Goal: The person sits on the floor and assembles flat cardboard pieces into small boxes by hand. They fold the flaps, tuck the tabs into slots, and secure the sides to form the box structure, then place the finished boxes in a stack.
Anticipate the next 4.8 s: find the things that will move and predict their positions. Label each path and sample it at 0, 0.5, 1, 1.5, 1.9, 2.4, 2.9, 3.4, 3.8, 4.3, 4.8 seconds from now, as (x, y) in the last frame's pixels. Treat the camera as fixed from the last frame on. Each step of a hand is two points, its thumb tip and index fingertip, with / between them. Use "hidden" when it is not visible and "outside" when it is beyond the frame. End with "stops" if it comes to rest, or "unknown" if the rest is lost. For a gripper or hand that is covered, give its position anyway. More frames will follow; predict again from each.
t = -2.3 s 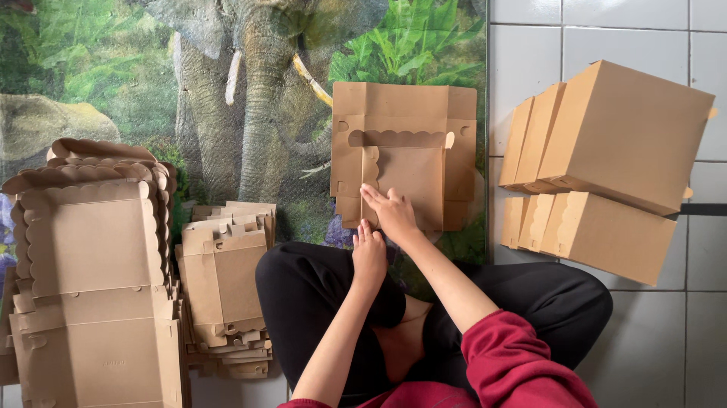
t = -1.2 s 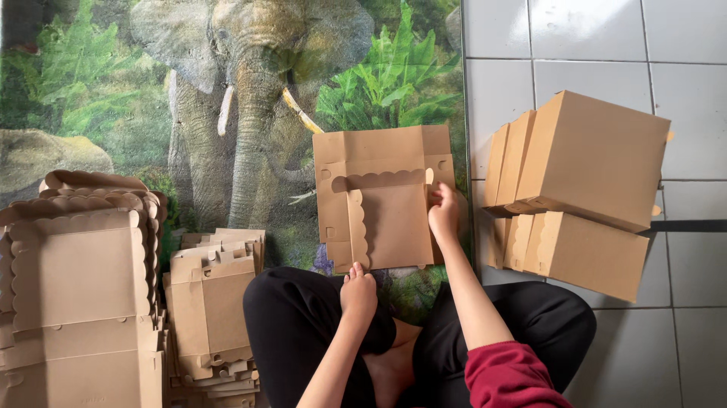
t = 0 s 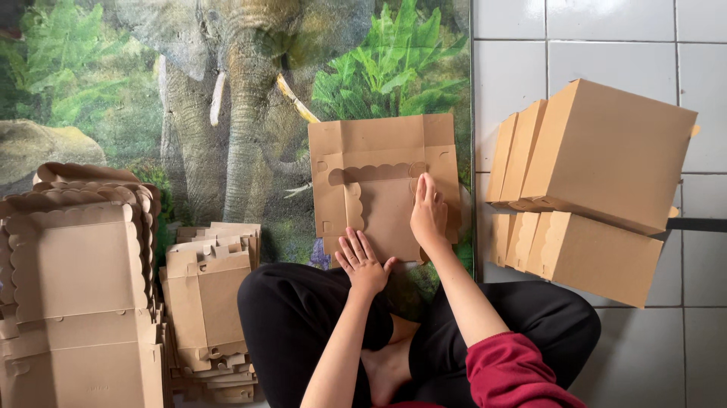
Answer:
left hand: (395, 258)/(359, 234) (395, 260)/(359, 234) (392, 268)/(369, 243) (391, 260)/(362, 237) (391, 261)/(359, 236) (388, 260)/(361, 236) (390, 237)/(388, 205) (370, 210)/(352, 184) (370, 209)/(354, 183) (366, 217)/(353, 194) (361, 208)/(357, 181)
right hand: (422, 207)/(422, 178) (423, 202)/(418, 163) (343, 224)/(318, 202) (362, 212)/(343, 182) (357, 200)/(341, 171) (355, 233)/(347, 205) (396, 205)/(384, 178) (414, 188)/(416, 165) (401, 189)/(390, 154) (393, 210)/(375, 183) (396, 216)/(377, 186)

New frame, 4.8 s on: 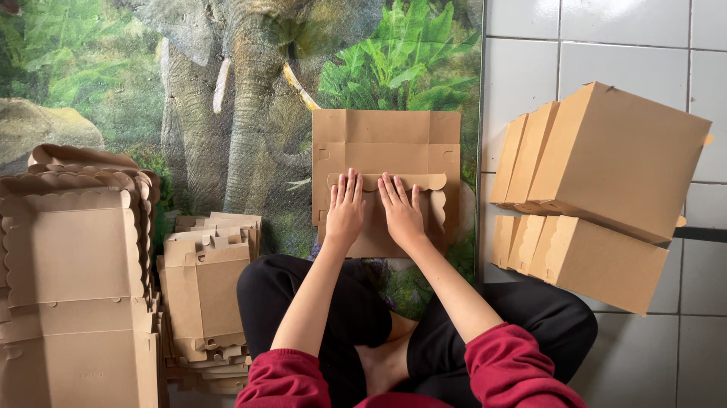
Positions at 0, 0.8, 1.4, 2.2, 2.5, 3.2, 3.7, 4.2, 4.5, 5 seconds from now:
brown cardboard box blank with scalloped lid: (386, 182) (385, 185) (384, 184) (385, 186) (382, 187) (381, 188) (382, 194) (383, 199) (377, 208) (422, 205)
left hand: (363, 203)/(360, 176) (360, 205)/(358, 177) (363, 204)/(358, 176) (333, 213)/(343, 188) (329, 212)/(342, 188) (327, 220)/(339, 187) (319, 233)/(320, 212) (311, 237)/(308, 220) (298, 231)/(288, 219) (283, 229)/(288, 218)
right hand: (398, 213)/(380, 182) (382, 204)/(368, 176) (408, 213)/(393, 180) (398, 209)/(401, 176) (359, 204)/(351, 177) (407, 220)/(394, 185) (437, 254)/(447, 228) (421, 256)/(448, 239) (423, 255)/(439, 263) (561, 281)/(597, 275)

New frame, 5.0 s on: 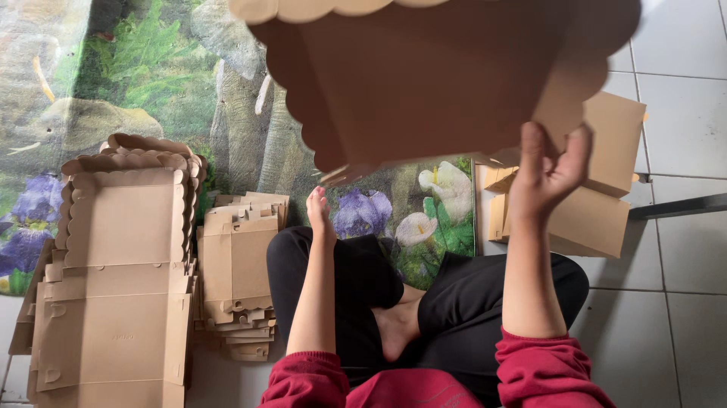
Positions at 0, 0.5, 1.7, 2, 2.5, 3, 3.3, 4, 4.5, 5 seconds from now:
brown cardboard box blank with scalloped lid: (437, 85) (422, 89) (406, 131) (404, 131) stops
left hand: (315, 192)/(317, 188) (329, 189)/(348, 184) (377, 238)/(379, 210) (374, 241)/(378, 216) (391, 236)/(406, 214) (414, 243)/(426, 222) stops
right hand: (527, 120)/(548, 115) (490, 47)/(513, 33) (421, 229)/(430, 208) (420, 241)/(422, 211) (423, 246)/(421, 217) (437, 246)/(431, 223) (439, 244)/(429, 224) (441, 234)/(430, 219) (437, 228)/(430, 214) (429, 218)/(429, 198)

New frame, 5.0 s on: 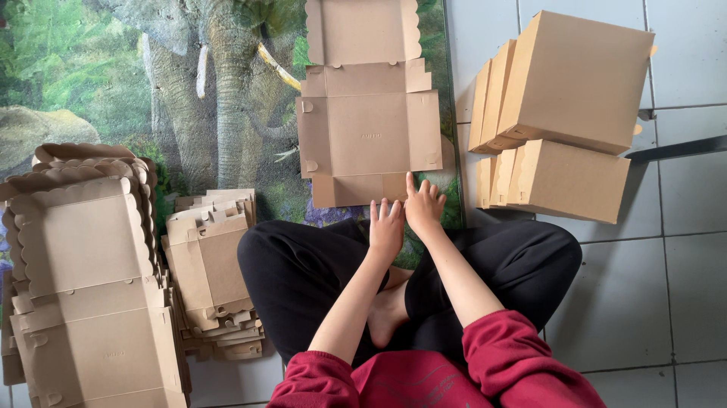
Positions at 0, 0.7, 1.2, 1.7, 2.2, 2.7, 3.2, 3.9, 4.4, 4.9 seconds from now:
brown cardboard box blank with scalloped lid: (367, 96) (367, 97) (365, 97) (364, 99) (363, 99) (362, 98) (359, 110) (362, 113) (375, 107) (376, 112)
left hand: (399, 226)/(405, 203) (398, 223)/(405, 203) (385, 225)/(395, 203) (333, 219)/(324, 196) (347, 230)/(347, 208) (340, 230)/(339, 208) (335, 225)/(334, 204) (339, 222)/(335, 203) (335, 222)/(335, 203) (336, 215)/(343, 195)
right hand: (409, 198)/(407, 175) (413, 213)/(410, 196) (409, 192)/(406, 174) (414, 202)/(407, 176) (357, 212)/(336, 201) (342, 201)/(331, 180) (343, 218)/(330, 199) (353, 237)/(339, 221) (344, 227)/(334, 206) (412, 219)/(403, 212)

